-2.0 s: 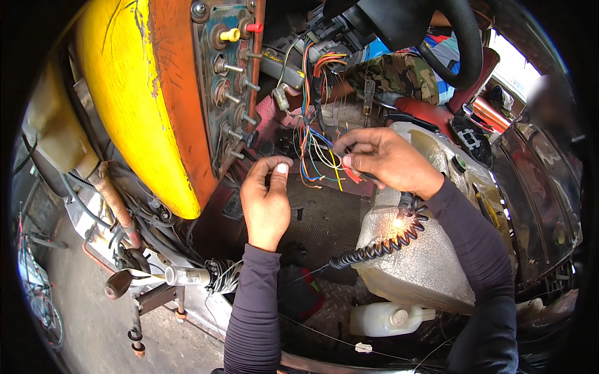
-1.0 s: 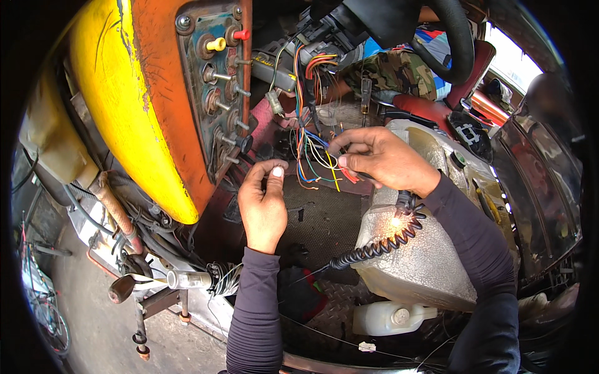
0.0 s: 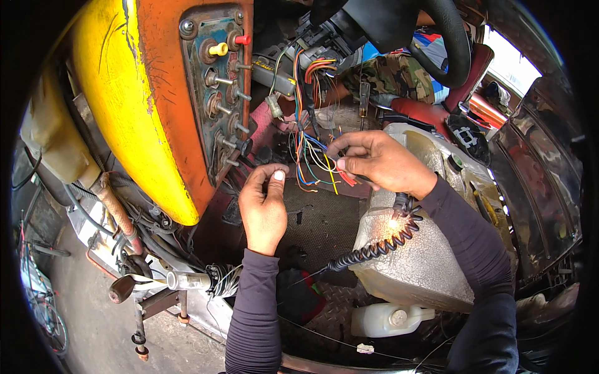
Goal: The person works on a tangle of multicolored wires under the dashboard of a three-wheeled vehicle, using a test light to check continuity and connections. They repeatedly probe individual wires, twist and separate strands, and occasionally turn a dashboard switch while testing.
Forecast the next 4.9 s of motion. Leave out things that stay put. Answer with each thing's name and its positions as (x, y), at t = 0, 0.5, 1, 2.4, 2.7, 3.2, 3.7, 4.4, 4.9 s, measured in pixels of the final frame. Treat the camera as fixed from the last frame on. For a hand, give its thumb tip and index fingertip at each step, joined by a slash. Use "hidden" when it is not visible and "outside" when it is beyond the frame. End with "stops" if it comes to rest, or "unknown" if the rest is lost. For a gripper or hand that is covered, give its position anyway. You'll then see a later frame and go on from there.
test light with black coiled cord: (401, 201) (401, 201) (374, 11) (394, 183) (392, 192) (395, 192) (395, 194) (401, 184) (390, 182)
right hand: (339, 164)/(331, 159) (336, 182)/(334, 156) (333, 17)/outside (355, 183)/(342, 164) (335, 169)/(328, 148) (333, 166)/(328, 152) (335, 167)/(325, 153) (367, 191)/(351, 174) (354, 180)/(344, 161)

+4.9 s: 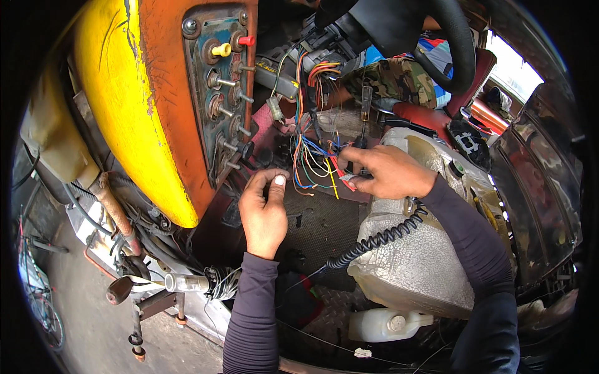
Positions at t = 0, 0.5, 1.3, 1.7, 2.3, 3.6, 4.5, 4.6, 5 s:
test light with black coiled cord: (391, 187) (390, 187) (387, 187) (402, 189) (428, 163) (439, 172) (425, 179) stops
left hand: (280, 179)/(283, 178) (280, 179)/(283, 178) (276, 184)/(278, 182) (274, 187)/(278, 185) (270, 145)/(263, 140) (267, 132)/(285, 134) (271, 129)/(290, 130) stops
right hand: (355, 185)/(345, 165) (354, 185)/(339, 173) (356, 190)/(338, 179) (372, 184)/(357, 173) (407, 154)/(402, 143) (421, 151)/(417, 141) (390, 159)/(386, 156) (391, 168)/(387, 165) (394, 170)/(389, 165)

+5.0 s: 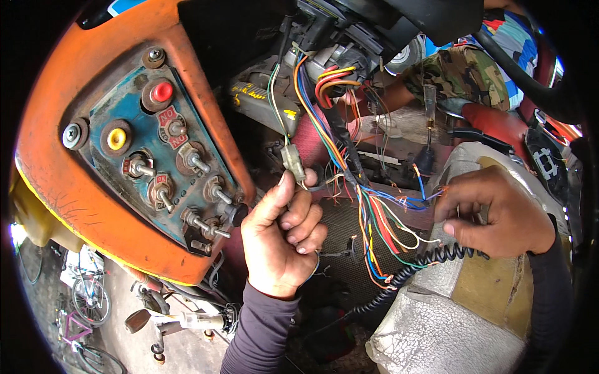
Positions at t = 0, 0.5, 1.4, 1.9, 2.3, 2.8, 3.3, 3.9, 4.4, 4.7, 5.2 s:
multicolored wire harness with white connector: (359, 188) (358, 187) (359, 188) (362, 189) (371, 181) (367, 184) (368, 184) (372, 182) (370, 188) stops
left hand: (277, 175)/(310, 175) (275, 174)/(309, 174) (271, 172)/(305, 172) (271, 170)/(302, 169) (305, 178)/(326, 164) (353, 186)/(351, 180) (354, 187)/(353, 182) (354, 184)/(346, 170) (285, 163)/(313, 166) stops
right hand: (452, 230)/(447, 220) (454, 258)/(447, 231) (453, 255)/(448, 240) (459, 237)/(464, 229) (459, 255)/(458, 246) (434, 227)/(429, 213) (399, 222)/(398, 208) (393, 227)/(397, 228) (396, 227)/(398, 225) (398, 227)/(403, 226) (402, 226)/(407, 225)

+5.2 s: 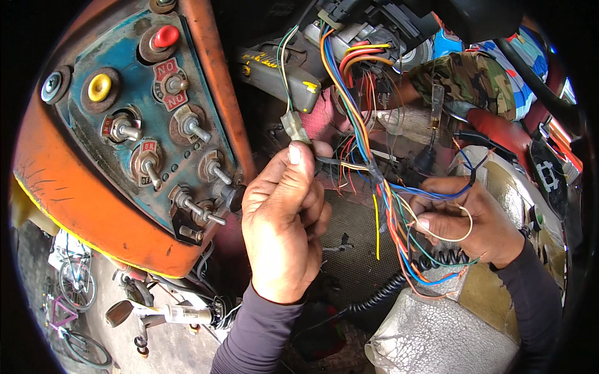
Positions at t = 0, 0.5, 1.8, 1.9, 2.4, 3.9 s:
multicolored wire harness with white connector: (382, 181) (384, 180) (373, 188) (372, 186) (377, 184) (398, 177)
left hand: (292, 142)/(325, 147) (288, 146)/(327, 150) (276, 153)/(319, 161) (279, 156)/(321, 163) (281, 149)/(323, 154) (290, 145)/(327, 138)
right hand: (417, 224)/(418, 223) (417, 225)/(419, 222) (436, 254)/(431, 236) (441, 271)/(436, 242) (429, 253)/(428, 249) (464, 213)/(466, 204)

